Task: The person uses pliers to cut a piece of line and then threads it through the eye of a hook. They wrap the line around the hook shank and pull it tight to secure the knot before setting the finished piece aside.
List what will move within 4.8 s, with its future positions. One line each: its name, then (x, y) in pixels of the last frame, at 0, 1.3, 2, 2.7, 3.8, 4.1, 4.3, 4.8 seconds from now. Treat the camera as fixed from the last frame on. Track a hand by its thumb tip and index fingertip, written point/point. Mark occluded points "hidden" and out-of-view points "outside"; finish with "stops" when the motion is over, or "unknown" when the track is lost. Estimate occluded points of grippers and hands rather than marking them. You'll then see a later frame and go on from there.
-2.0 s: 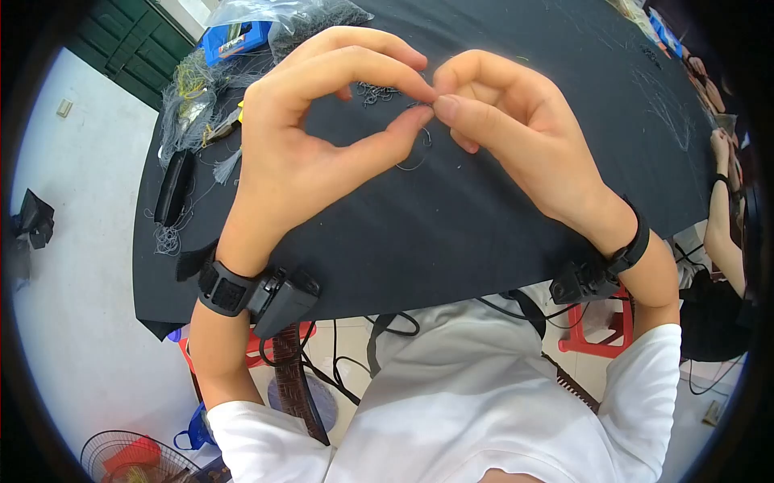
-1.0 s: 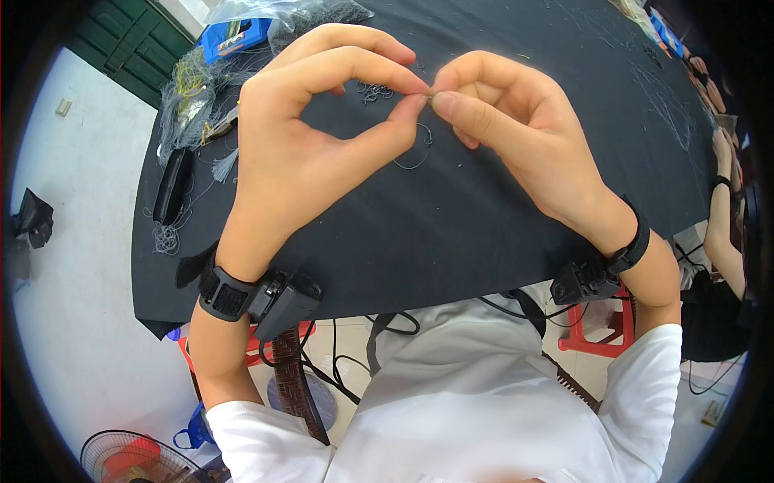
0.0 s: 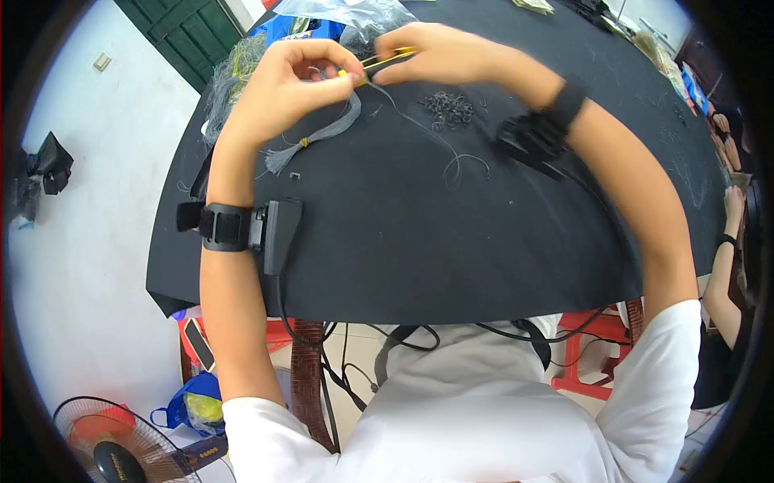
yellow and black pliers: (377, 63) (554, 197) (544, 197) (558, 204) (589, 236) (599, 157) (570, 118) (545, 126)
gray fishing line with hook: (443, 142) (474, 160) (469, 159) (474, 162) (484, 169) (484, 170) (486, 161) (499, 177)
left hand: (354, 81)/(352, 77) (415, 114)/(418, 109) (417, 121)/(422, 116) (428, 125)/(435, 114) (433, 135)/(437, 112) (431, 114)/(441, 103) (435, 105)/(443, 97) (460, 135)/(461, 114)
right hand: (377, 78)/(389, 68) (602, 260)/(579, 228) (593, 244)/(565, 230) (609, 259)/(579, 240) (641, 298)/(626, 277) (621, 197)/(623, 191) (575, 139)/(582, 134) (547, 146)/(556, 128)

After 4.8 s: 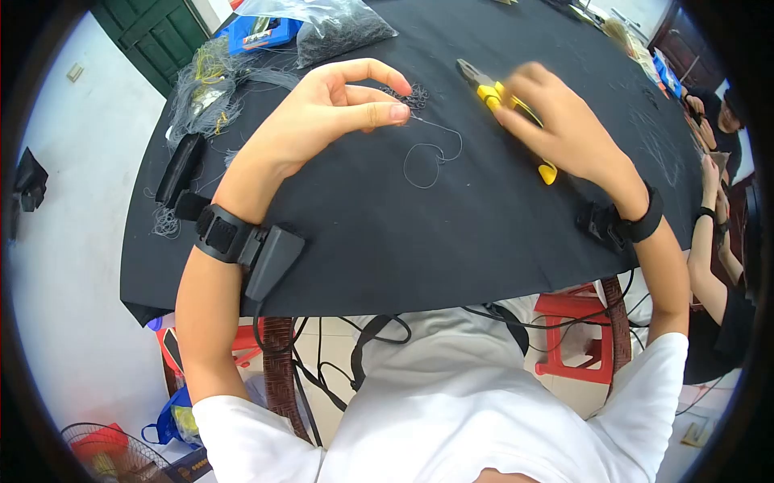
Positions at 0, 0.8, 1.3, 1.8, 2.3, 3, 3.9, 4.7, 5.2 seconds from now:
yellow and black pliers: (503, 106) (514, 121) (514, 121) (514, 121) (505, 110) (268, 103) (282, 98) stops
gray fishing line with hook: (450, 155) (608, 81) (678, 98) hidden hidden hidden hidden hidden hidden
gray fishing line: hidden hidden hidden hidden hidden hidden hidden (581, 199) (469, 205)
left hand: (407, 114)/(409, 95) (433, 117)/(426, 95) (413, 117)/(384, 115) (411, 111)/(384, 114) (408, 188)/(401, 194) (448, 282)/(467, 281) (459, 238)/(466, 253) (410, 82)/(435, 85) (442, 130)/(455, 144)
right hand: (504, 124)/(513, 107) (641, 69)/(628, 64) (700, 85)/(697, 82) (685, 62)/(685, 59) (506, 131)/(529, 119) (273, 122)/(276, 103) (656, 165)/(652, 156) (532, 156)/(517, 149) (477, 118)/(464, 117)

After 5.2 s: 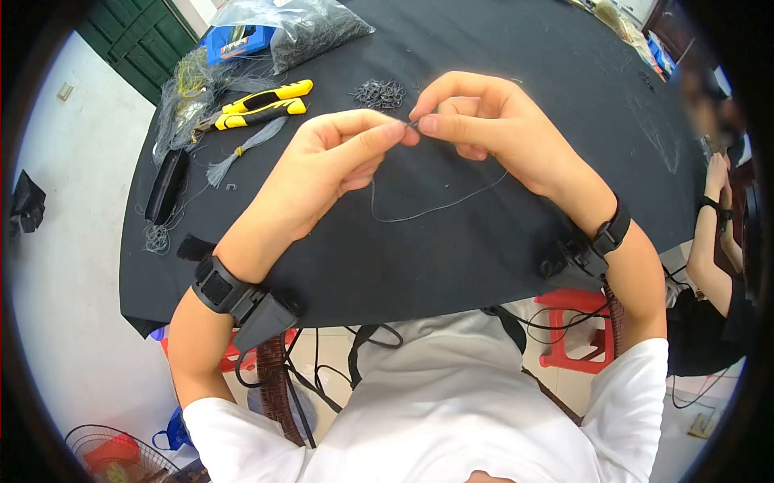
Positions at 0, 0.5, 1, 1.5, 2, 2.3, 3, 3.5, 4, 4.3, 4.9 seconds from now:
gray fishing line: (433, 210) (429, 227) (435, 227) (426, 231) (414, 230) (417, 231) (438, 235) (433, 247) (436, 249) (435, 244) (436, 238)
small dark fish hook: hidden hidden (425, 105) (466, 214) (454, 191) (444, 175) (417, 132) (419, 140) (421, 148) stops
left hand: (397, 131)/(417, 144) (412, 165)/(417, 177) (403, 152)/(410, 167) (400, 147)/(408, 160) (405, 152)/(410, 164) (405, 151)/(410, 165) (400, 137)/(416, 149) (402, 141)/(419, 154) (406, 150)/(420, 159) (401, 146)/(415, 150) (404, 149)/(413, 152)
right hand: (435, 114)/(423, 113) (431, 80)/(423, 73) (446, 110)/(445, 98) (458, 153)/(455, 147) (473, 205)/(477, 198) (470, 204)/(471, 198) (441, 134)/(433, 124) (439, 154)/(431, 147) (444, 155)/(438, 148) (447, 151)/(440, 143) (445, 140)/(439, 135)

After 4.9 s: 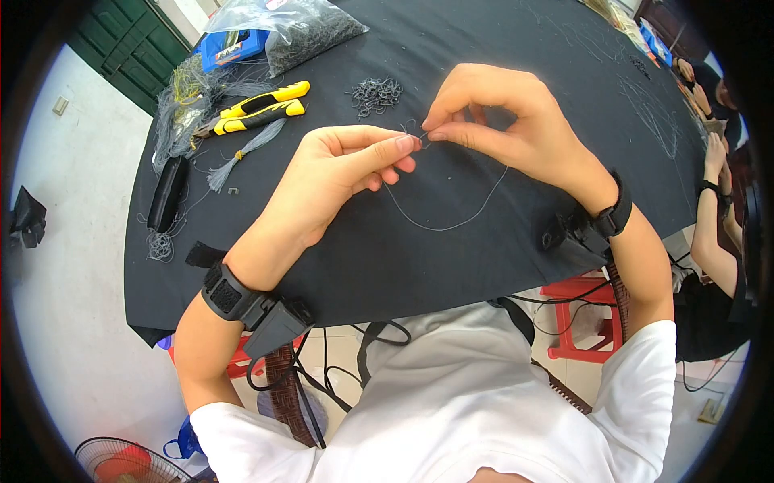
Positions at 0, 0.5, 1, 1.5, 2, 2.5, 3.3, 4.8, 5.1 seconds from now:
gray fishing line: (443, 229) (443, 233) (442, 225) (443, 223) (444, 222) (443, 221) (446, 208) (444, 206) (445, 217)
left hand: (407, 143)/(415, 146) (415, 152)/(423, 153) (410, 146)/(416, 144) (412, 149)/(416, 151) (414, 151)/(417, 152) (414, 153)/(417, 152) (413, 146)/(413, 142) (403, 141)/(408, 140) (400, 129)/(416, 125)
right hand: (447, 132)/(441, 127) (444, 145)/(439, 137) (439, 139)/(438, 136) (435, 151)/(430, 143) (438, 151)/(430, 141) (439, 153)/(433, 147) (437, 147)/(430, 139) (434, 155)/(424, 137) (424, 190)/(423, 174)

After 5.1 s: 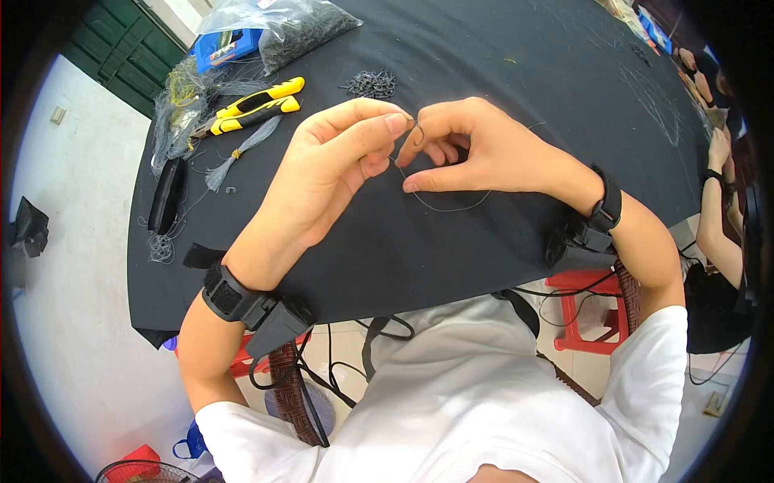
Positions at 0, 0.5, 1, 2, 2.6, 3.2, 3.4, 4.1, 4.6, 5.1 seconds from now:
gray fishing line: (443, 210) (433, 99) (452, 113) (427, 159) (429, 162) (430, 159) (430, 159) (407, 168) (408, 147) (412, 157)
small dark fish hook: (418, 134) (419, 140) (443, 203) (410, 123) (415, 129) (412, 127) (411, 127) (408, 124) (404, 115) hidden
left hand: (392, 122)/(409, 117) (398, 129)/(408, 131) (435, 192)/(435, 193) (386, 126)/(390, 114) (383, 135)/(392, 126) (385, 135)/(390, 123) (386, 141)/(389, 121) (392, 123)/(393, 110) (388, 113)/(389, 102) (399, 128)/(402, 112)
right hand: (420, 183)/(420, 166) (466, 81)/(462, 75) (484, 49)/(478, 49) (441, 123)/(433, 114) (437, 129)/(427, 119) (438, 127)/(429, 118) (438, 128)/(428, 118) (420, 144)/(416, 147) (425, 133)/(427, 122) (431, 131)/(437, 122)

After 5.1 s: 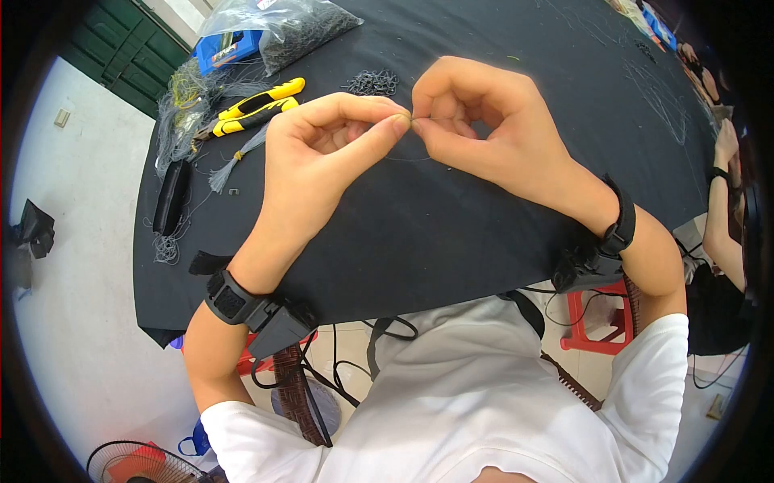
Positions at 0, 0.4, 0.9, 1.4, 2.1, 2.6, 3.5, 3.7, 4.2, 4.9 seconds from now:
gray fishing line: (410, 159) (410, 159) (414, 120) (412, 123) (406, 122) (414, 138) (396, 166) (393, 168) (394, 132) (399, 124)
left hand: (396, 131)/(399, 113) (398, 133)/(403, 111) (398, 132)/(403, 111) (397, 126)/(401, 106) (385, 118)/(387, 100) (392, 126)/(395, 109) (383, 109)/(389, 90) (380, 106)/(383, 89) (375, 105)/(379, 88) (384, 109)/(385, 95)
right hand: (429, 132)/(435, 124) (431, 133)/(439, 123) (430, 133)/(435, 123) (428, 137)/(433, 124) (430, 139)/(435, 128) (438, 122)/(440, 112) (416, 145)/(411, 156) (409, 149)/(410, 151) (409, 152)/(415, 154) (427, 140)/(421, 126)

